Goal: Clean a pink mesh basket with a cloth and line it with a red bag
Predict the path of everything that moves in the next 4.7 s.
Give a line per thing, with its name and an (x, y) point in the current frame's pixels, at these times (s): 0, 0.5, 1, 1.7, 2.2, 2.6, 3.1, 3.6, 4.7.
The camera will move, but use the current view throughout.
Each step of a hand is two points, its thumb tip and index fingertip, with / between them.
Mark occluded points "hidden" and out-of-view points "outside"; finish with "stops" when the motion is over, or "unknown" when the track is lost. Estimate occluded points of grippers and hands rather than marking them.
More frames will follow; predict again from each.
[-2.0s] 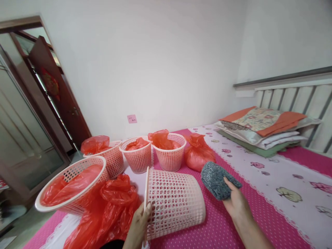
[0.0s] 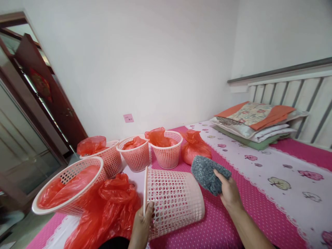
pink mesh basket: (174, 201) (176, 199) (176, 199) (176, 200) (175, 200) (170, 201) (178, 194) (175, 189) (175, 198)
gray knitted cloth: (209, 174) (202, 180) (201, 182) (198, 183) (186, 182) (177, 187) (161, 211) (170, 210) (197, 178)
left hand: (156, 201)/(155, 213) (164, 211)/(164, 216) (165, 217)/(165, 217) (166, 218)/(165, 218) (167, 217)/(164, 220) (167, 220)/(164, 221) (167, 221)/(162, 227) (167, 214)/(165, 214) (147, 195)/(154, 195)
right hand: (213, 169)/(212, 167) (200, 175)/(200, 172) (199, 176)/(197, 176) (194, 178)/(193, 174) (183, 187)/(182, 177) (177, 202)/(171, 183) (167, 234)/(151, 209) (178, 221)/(167, 222) (198, 187)/(194, 176)

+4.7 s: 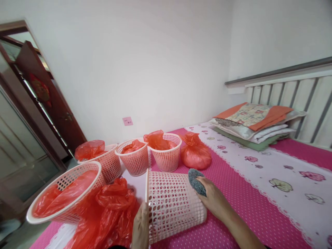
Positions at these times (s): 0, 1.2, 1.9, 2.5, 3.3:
pink mesh basket: (175, 203) (171, 206) (179, 200) (178, 194) (174, 199)
gray knitted cloth: (197, 181) (176, 186) (164, 203) (166, 213) (211, 203)
left hand: (146, 201)/(153, 200) (152, 208)/(160, 203) (157, 222)/(157, 217) (155, 219)/(154, 216) (151, 206)/(152, 196)
right hand: (197, 191)/(194, 179) (179, 204)/(170, 180) (172, 230)/(154, 202) (167, 238)/(157, 224) (211, 192)/(209, 198)

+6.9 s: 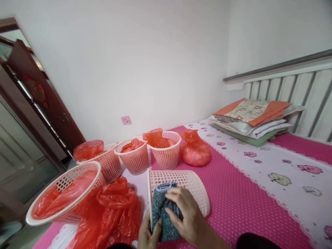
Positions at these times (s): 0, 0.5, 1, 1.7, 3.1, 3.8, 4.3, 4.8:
pink mesh basket: (179, 192) (179, 196) (176, 197) (176, 197) (176, 198) (173, 201) (178, 200) (182, 199)
gray knitted cloth: (166, 211) (167, 225) (178, 203) (196, 178) (196, 177) (177, 183) (165, 195) (165, 198)
left hand: (159, 218)/(159, 208) (160, 229)/(160, 217) (154, 219)/(157, 213) (153, 200)/(159, 200) (150, 202)/(159, 199) (151, 215)/(154, 211) unknown
right hand: (170, 207)/(164, 197) (169, 225)/(163, 202) (183, 190)/(178, 185) (201, 184)/(198, 177) (199, 187)/(191, 173) (181, 200)/(170, 179) (168, 210)/(156, 191) (161, 213)/(154, 199)

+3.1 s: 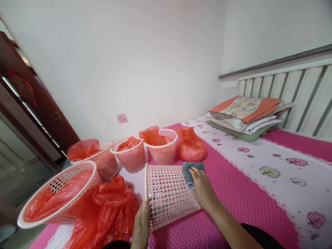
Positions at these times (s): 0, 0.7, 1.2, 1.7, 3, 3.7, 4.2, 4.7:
gray knitted cloth: (192, 173) (173, 179) (162, 192) (161, 195) (169, 205) (197, 184) (201, 168) (195, 174)
left hand: (147, 200)/(156, 196) (148, 212)/(151, 208) unknown
right hand: (195, 183)/(187, 169) (178, 196)/(167, 176) (165, 206)/(153, 188) (158, 209)/(151, 196) (168, 215)/(165, 220) (205, 191)/(197, 194) (209, 174)/(201, 163) (199, 185)/(191, 174)

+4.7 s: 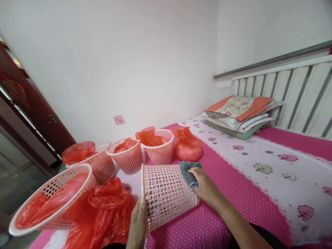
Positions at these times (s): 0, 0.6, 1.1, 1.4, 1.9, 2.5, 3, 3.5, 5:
pink mesh basket: (169, 194) (168, 179) stops
gray knitted cloth: (190, 173) (185, 199) (177, 205) (175, 210) (164, 210) (168, 212) (172, 213) (180, 211) (166, 196)
left hand: (145, 196)/(152, 193) (147, 205)/(141, 191) (169, 210)/(166, 201) (164, 209)/(160, 196) (160, 218)/(163, 199) (156, 209)/(155, 200) (160, 216)/(165, 201) (171, 228)/(171, 206) (174, 217)/(160, 193)
right hand: (194, 184)/(186, 174) (193, 188)/(185, 182) (180, 195)/(177, 186) (178, 192)/(174, 174) (171, 216)/(161, 194) (180, 188)/(172, 182) (178, 181)/(175, 182) (185, 177)/(180, 180) (164, 214)/(163, 189)

